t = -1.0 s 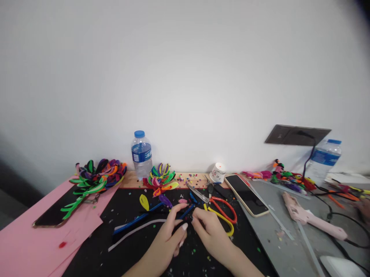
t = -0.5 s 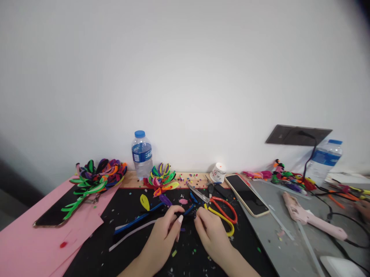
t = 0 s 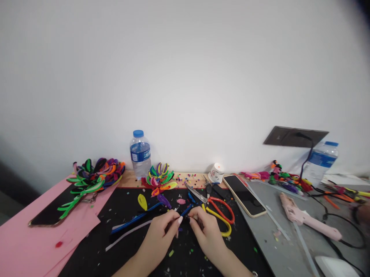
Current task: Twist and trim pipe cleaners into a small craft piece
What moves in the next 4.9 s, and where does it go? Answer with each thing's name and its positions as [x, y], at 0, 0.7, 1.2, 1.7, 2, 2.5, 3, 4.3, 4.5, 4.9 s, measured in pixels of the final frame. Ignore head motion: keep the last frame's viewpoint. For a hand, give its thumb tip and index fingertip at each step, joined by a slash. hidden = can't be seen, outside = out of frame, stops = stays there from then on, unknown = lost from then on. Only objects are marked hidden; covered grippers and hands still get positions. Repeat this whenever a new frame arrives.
blue pipe cleaner: [186, 212] [186, 212] [186, 212] [186, 212] [197, 192] [212, 203] [213, 224] [209, 238] [208, 240] [207, 240]
black pipe cleaner: [186, 218] [188, 211] [179, 211] [176, 212] [180, 211] [164, 191] [175, 202] [175, 202] hidden hidden
left hand: [181, 218]/[180, 230] [178, 216]/[181, 216] [168, 214]/[170, 215] [170, 215]/[171, 219] [171, 213]/[172, 217] [164, 201]/[163, 197] [185, 228]/[190, 228] [179, 214]/[177, 228] [177, 212]/[176, 226] [177, 209]/[174, 221]
right hand: [192, 219]/[190, 222] [197, 209]/[196, 211] [201, 198]/[197, 185] unknown

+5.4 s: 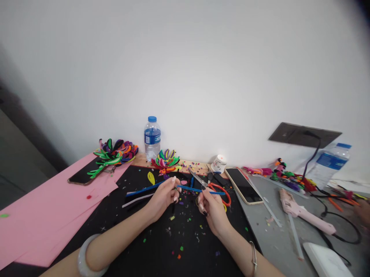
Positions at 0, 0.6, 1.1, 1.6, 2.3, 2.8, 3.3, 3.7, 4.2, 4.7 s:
blue pipe cleaner: [199, 191] [189, 196] [187, 201] [189, 203] [189, 207] [190, 198] [186, 192] [172, 189] [176, 189] [175, 192]
left hand: [177, 179]/[179, 185] [184, 189]/[189, 198] [183, 190]/[186, 186] [187, 200]/[185, 212] [188, 204]/[185, 215] [187, 201]/[193, 199] [183, 192]/[188, 193] [173, 180]/[175, 190] [178, 192]/[177, 192] [179, 193]/[178, 196]
right hand: [203, 188]/[201, 201] [196, 193]/[192, 205] [194, 194]/[195, 199] [192, 197]/[191, 199] [190, 199]/[189, 201] [198, 193]/[197, 197] [194, 195]/[190, 200] [196, 193]/[190, 198] [192, 198]/[187, 207] [194, 196]/[189, 200]

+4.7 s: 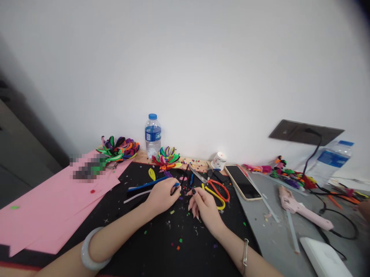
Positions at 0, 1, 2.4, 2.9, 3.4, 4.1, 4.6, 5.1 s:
blue pipe cleaner: [175, 188] [181, 200] [185, 199] [182, 196] [179, 196] [179, 187] [183, 192] hidden
black pipe cleaner: [184, 192] [193, 195] [192, 195] [194, 190] [190, 187] [194, 189] [192, 192] [190, 198]
left hand: [179, 188]/[178, 191] [186, 200]/[180, 206] [185, 199]/[185, 202] [185, 197]/[185, 201] [187, 195]/[184, 202] [186, 187]/[189, 191] [190, 200]/[194, 192] [186, 187]/[192, 194]
right hand: [193, 191]/[188, 195] [199, 188]/[203, 197] [193, 195]/[195, 203] [198, 188]/[199, 194] [193, 191]/[192, 192] [202, 189]/[205, 192] [196, 195]/[196, 203] [190, 201]/[188, 198]

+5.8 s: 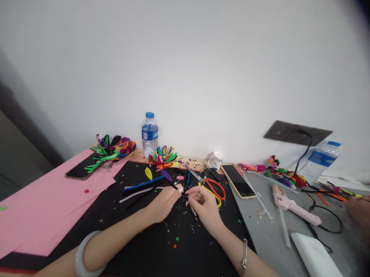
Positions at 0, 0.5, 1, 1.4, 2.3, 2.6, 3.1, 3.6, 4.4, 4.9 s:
black pipe cleaner: [182, 192] [183, 191] [183, 198] [184, 200] [186, 203] [190, 191] [189, 190] [190, 189] [190, 188] [187, 178]
left hand: [181, 189]/[183, 199] [180, 189]/[179, 201] [182, 206]/[178, 216] [181, 211]/[176, 219] [182, 209]/[178, 215] [186, 199]/[185, 199] [183, 192]/[183, 195] [182, 192]/[178, 196] [181, 191]/[182, 192] [175, 181]/[175, 189]
right hand: [188, 197]/[189, 195] [192, 191]/[193, 192] [186, 198]/[180, 193] [182, 204]/[176, 198] [189, 193]/[189, 198] [199, 184]/[199, 191] [199, 185]/[200, 191] [199, 184]/[199, 189] stops

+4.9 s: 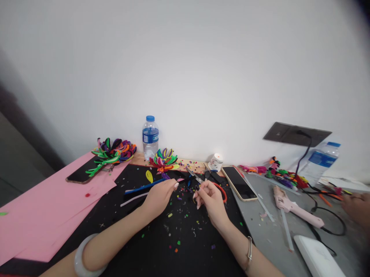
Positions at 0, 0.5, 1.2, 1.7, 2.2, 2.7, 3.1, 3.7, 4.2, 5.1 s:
blue pipe cleaner: hidden hidden hidden hidden hidden hidden hidden hidden [184, 210] [183, 230]
black pipe cleaner: [188, 180] [187, 185] [192, 192] [192, 193] [193, 191] [193, 188] [190, 190] [197, 204] [198, 205] [195, 220]
left hand: [176, 184]/[176, 192] [177, 185]/[177, 194] [182, 192]/[181, 202] [183, 192]/[185, 200] [183, 190]/[183, 201] [182, 188]/[183, 199] [180, 187]/[180, 197] [188, 202]/[183, 214] [187, 208]/[185, 217] [188, 227]/[181, 241]
right hand: [199, 186]/[201, 190] [193, 196]/[196, 190] [195, 193]/[193, 189] [195, 193]/[195, 194] [195, 192]/[198, 192] [196, 191]/[196, 194] [195, 193]/[194, 194] [191, 206]/[191, 202] [192, 210]/[193, 208] [188, 232]/[191, 224]

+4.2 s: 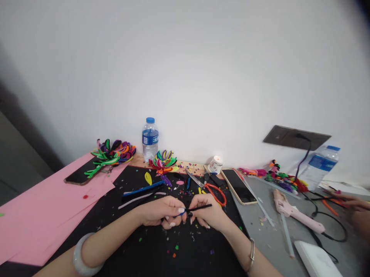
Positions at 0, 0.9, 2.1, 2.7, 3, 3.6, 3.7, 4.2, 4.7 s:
blue pipe cleaner: [182, 213] [181, 234] [179, 232] [179, 227] [181, 217] [186, 207] [186, 207] hidden hidden
black pipe cleaner: [197, 209] [194, 223] [190, 231] [185, 225] [185, 217] [191, 207] [191, 207] [191, 208] [195, 214]
left hand: [185, 211]/[183, 221] [186, 231]/[179, 246] [184, 229]/[176, 242] [183, 223]/[178, 235] [184, 215]/[180, 226] [188, 204]/[187, 214] [189, 203]/[186, 214] [189, 204]/[186, 215] [183, 207]/[184, 216]
right hand: [191, 213]/[191, 211] [186, 235]/[189, 228] [183, 235]/[186, 232] [182, 227]/[186, 226] [181, 216]/[186, 218] [188, 199]/[192, 211] [188, 199]/[192, 211] [188, 200]/[191, 210] [188, 203]/[193, 209]

